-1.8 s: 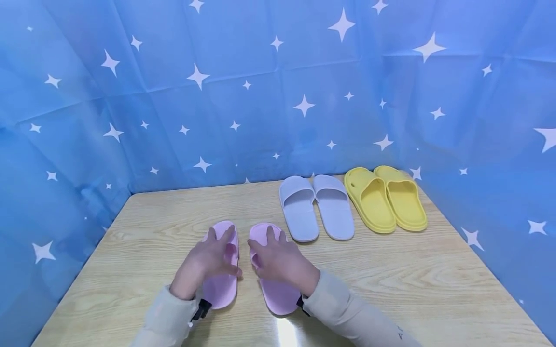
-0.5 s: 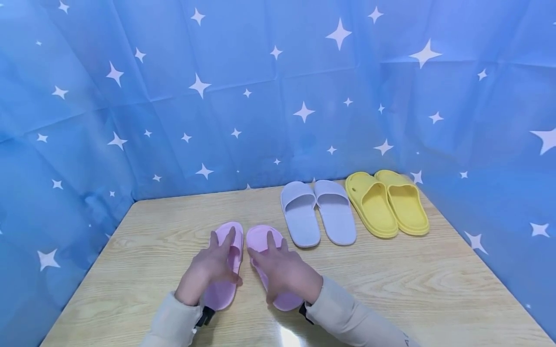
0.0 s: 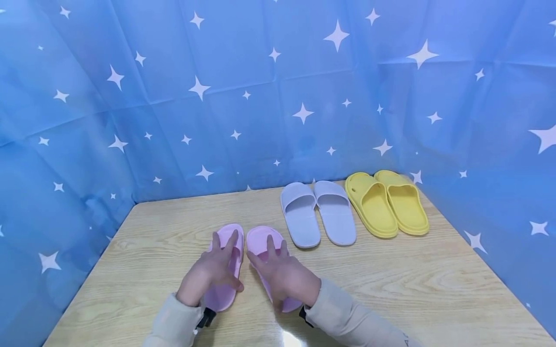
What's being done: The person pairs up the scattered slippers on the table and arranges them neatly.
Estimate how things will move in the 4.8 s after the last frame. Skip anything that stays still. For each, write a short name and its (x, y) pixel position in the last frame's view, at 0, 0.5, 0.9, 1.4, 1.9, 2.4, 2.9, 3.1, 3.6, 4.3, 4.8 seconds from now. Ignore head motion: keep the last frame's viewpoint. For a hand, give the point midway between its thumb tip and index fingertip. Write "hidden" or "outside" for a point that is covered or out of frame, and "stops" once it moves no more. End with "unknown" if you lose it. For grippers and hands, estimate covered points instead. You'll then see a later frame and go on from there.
pink slipper: (224, 266) (224, 266) (224, 266) (226, 261) (225, 258) (226, 258) (226, 258) (226, 256) (228, 252) stops
pink slipper: (274, 267) (273, 266) (272, 261) (271, 256) (271, 253) (270, 252) (270, 252) (270, 252) (270, 248) stops
right hand: (269, 282) (268, 279) (267, 276) (268, 269) (270, 264) (269, 266) (269, 265) (269, 264) (269, 261) stops

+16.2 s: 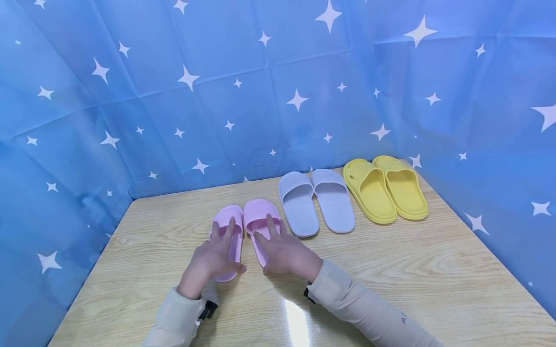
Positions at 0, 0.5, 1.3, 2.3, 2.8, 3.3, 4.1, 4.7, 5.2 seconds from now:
pink slipper: (227, 242) (226, 242) (227, 243) (227, 242) (227, 241) (228, 234) (230, 223) (232, 216) hidden
pink slipper: (266, 234) (266, 234) (267, 234) (267, 235) (266, 233) (265, 229) (263, 223) (264, 215) hidden
left hand: (245, 244) (245, 243) (246, 244) (246, 244) (246, 241) (247, 234) (249, 223) (250, 214) unknown

